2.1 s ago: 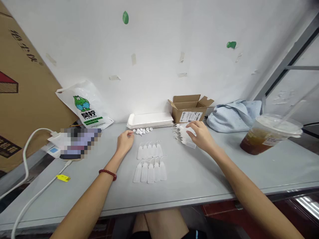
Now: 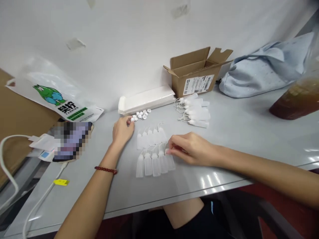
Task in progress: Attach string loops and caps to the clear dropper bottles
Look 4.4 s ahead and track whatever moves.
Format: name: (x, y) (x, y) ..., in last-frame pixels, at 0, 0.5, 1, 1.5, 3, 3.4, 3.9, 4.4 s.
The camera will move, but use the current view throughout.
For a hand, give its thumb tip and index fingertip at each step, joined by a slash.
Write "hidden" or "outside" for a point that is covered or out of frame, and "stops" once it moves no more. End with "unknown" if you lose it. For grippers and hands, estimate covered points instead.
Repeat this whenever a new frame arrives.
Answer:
clear dropper bottle: (170, 160) (171, 159) (172, 126) (166, 131) (168, 137) (172, 137) stops
white needle-tip cap: (132, 119) (133, 124) (144, 119) (156, 125) (158, 126) (161, 132) (162, 133) (165, 137)
left hand: (132, 121)/(132, 117) (134, 125)/(134, 127) (146, 121)/(148, 119) (157, 126)/(161, 128) (158, 124)/(159, 132) (161, 128)/(161, 131) (167, 129)/(158, 140) (171, 134)/(168, 137)
right hand: (167, 152)/(170, 152) (168, 164)/(176, 166) (169, 147)/(169, 132) (168, 139)/(172, 135) (169, 143)/(178, 140) (171, 138)/(181, 137) (172, 134)/(182, 132) (172, 132)/(183, 131)

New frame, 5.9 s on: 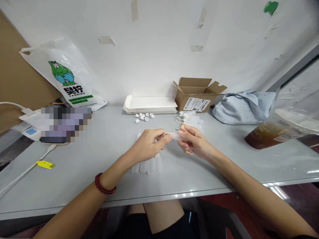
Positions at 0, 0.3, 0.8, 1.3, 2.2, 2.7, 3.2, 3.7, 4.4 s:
clear dropper bottle: (178, 136) (175, 138) (173, 136) (174, 134) (192, 107) (190, 113) hidden hidden hidden
white needle-tip cap: (172, 135) (170, 137) (165, 136) (168, 134) (186, 106) (184, 112) hidden hidden hidden
clear dropper bottle: hidden hidden hidden hidden (159, 140) (159, 140) (161, 140) (163, 133) (161, 133)
white needle-tip cap: (137, 121) (137, 121) (137, 121) (137, 121) (132, 122) (131, 123) (131, 125) (130, 126) (151, 126)
left hand: (172, 136)/(169, 145) (170, 140)/(171, 142) (167, 132)/(166, 145) (169, 136)/(167, 141) (134, 123)/(137, 121) (128, 122)/(124, 122) (137, 126)/(136, 127) (133, 130)/(132, 129) (156, 128)/(157, 128)
right hand: (178, 132)/(187, 136) (176, 134)/(185, 138) (175, 138)/(175, 134) (178, 131)/(173, 133) (193, 107)/(191, 102) (200, 106)/(193, 104) (163, 144)/(159, 143) (161, 141)/(161, 142) (165, 140)/(160, 141)

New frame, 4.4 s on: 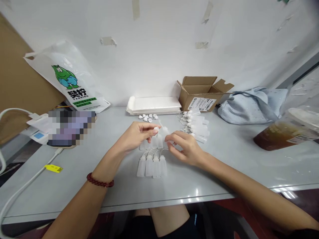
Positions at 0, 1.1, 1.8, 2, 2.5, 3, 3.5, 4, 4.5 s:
clear dropper bottle: (165, 135) (171, 134) (170, 133) (172, 133) (175, 131) (173, 133) (172, 131) (173, 131) (175, 132)
white needle-tip cap: (156, 129) (164, 134) (165, 132) (168, 132) (171, 131) (168, 133) (165, 131) (168, 132) (170, 133)
left hand: (160, 131)/(162, 130) (167, 134)/(166, 141) (168, 129)/(163, 143) (170, 130)/(165, 140) (171, 131)/(172, 137) (171, 135)/(170, 138) (168, 127)/(168, 142) (170, 130)/(170, 142) (173, 136)/(173, 138)
right hand: (170, 143)/(165, 144) (174, 126)/(177, 131) (175, 125)/(177, 131) (176, 124)/(177, 131) (179, 122)/(180, 132) (177, 125)/(177, 130) (175, 129)/(170, 129) (177, 127)/(174, 129) (177, 124)/(181, 132)

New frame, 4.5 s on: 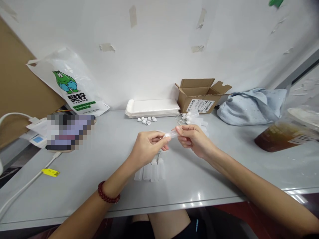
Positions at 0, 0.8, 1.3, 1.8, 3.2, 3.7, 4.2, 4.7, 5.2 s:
clear dropper bottle: (173, 134) (196, 107) (194, 114) (195, 117) hidden hidden hidden hidden hidden
white needle-tip cap: (167, 135) (191, 107) (188, 115) (189, 115) hidden hidden hidden hidden hidden
clear dropper bottle: hidden (158, 144) (158, 144) (158, 144) (164, 137) (162, 135) (165, 133) (168, 134) (168, 136)
white needle-tip cap: hidden hidden hidden hidden (154, 128) (157, 129) (160, 132) (162, 133) (161, 136)
left hand: (171, 139)/(171, 140) (145, 125)/(150, 124) (144, 126)/(152, 125) (139, 130)/(152, 127) (157, 127)/(157, 129) (161, 129)/(160, 131) (163, 130)/(161, 132) (165, 135)/(162, 130) (168, 133)/(162, 143)
right hand: (174, 126)/(179, 134) (201, 104)/(196, 105) (198, 113)/(195, 114) (197, 120)/(199, 120) (163, 146)/(161, 144) (168, 145)/(163, 146) (172, 138)/(169, 140) (171, 131)/(172, 131) (170, 134)/(170, 133)

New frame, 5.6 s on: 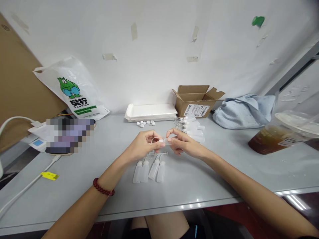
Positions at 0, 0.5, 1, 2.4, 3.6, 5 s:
clear dropper bottle: (168, 141) (167, 140) (168, 139) (171, 137) (167, 142) (193, 118)
white needle-tip cap: (161, 141) (161, 141) (163, 138) (166, 141) (162, 144) (187, 118)
left hand: (167, 144)/(162, 143) (167, 137)/(160, 149) (167, 139)/(163, 150) (168, 137)/(168, 148) (166, 145)/(158, 153) (139, 130)/(145, 130)
right hand: (167, 138)/(168, 139) (167, 140)/(167, 139) (169, 134)/(171, 138) (171, 134)/(168, 133) (168, 135)/(171, 143) (197, 116)/(193, 116)

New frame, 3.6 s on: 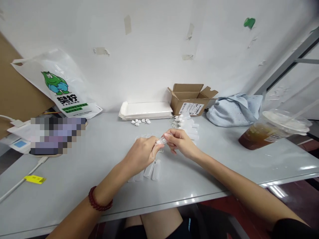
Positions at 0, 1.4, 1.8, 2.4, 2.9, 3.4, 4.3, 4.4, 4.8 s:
clear dropper bottle: (162, 141) (189, 116) (188, 117) (195, 113) (189, 118) (192, 112) hidden hidden hidden
white needle-tip cap: (158, 142) (183, 117) (182, 117) (192, 111) (182, 117) (186, 111) hidden hidden hidden
clear dropper bottle: (157, 171) (157, 171) (157, 171) (157, 171) (157, 171) (157, 171) (161, 165) (163, 163) (162, 160)
white needle-tip cap: hidden hidden hidden (134, 122) (134, 122) (134, 122) (152, 131) (152, 132) (149, 131)
left hand: (162, 144)/(154, 152) (134, 129)/(141, 129) (133, 129)/(140, 129) (131, 129)/(137, 128) (132, 128)/(137, 128) (134, 129)/(138, 128) (156, 133)/(149, 135) (156, 134)/(151, 136) (153, 131)/(150, 134)
right hand: (164, 134)/(167, 141) (192, 114)/(188, 115) (199, 119)/(192, 116) (196, 113)/(195, 113) (191, 116)/(188, 116) (196, 111)/(196, 111) (157, 172)/(158, 171) (158, 168)/(161, 170) (160, 165)/(163, 168)

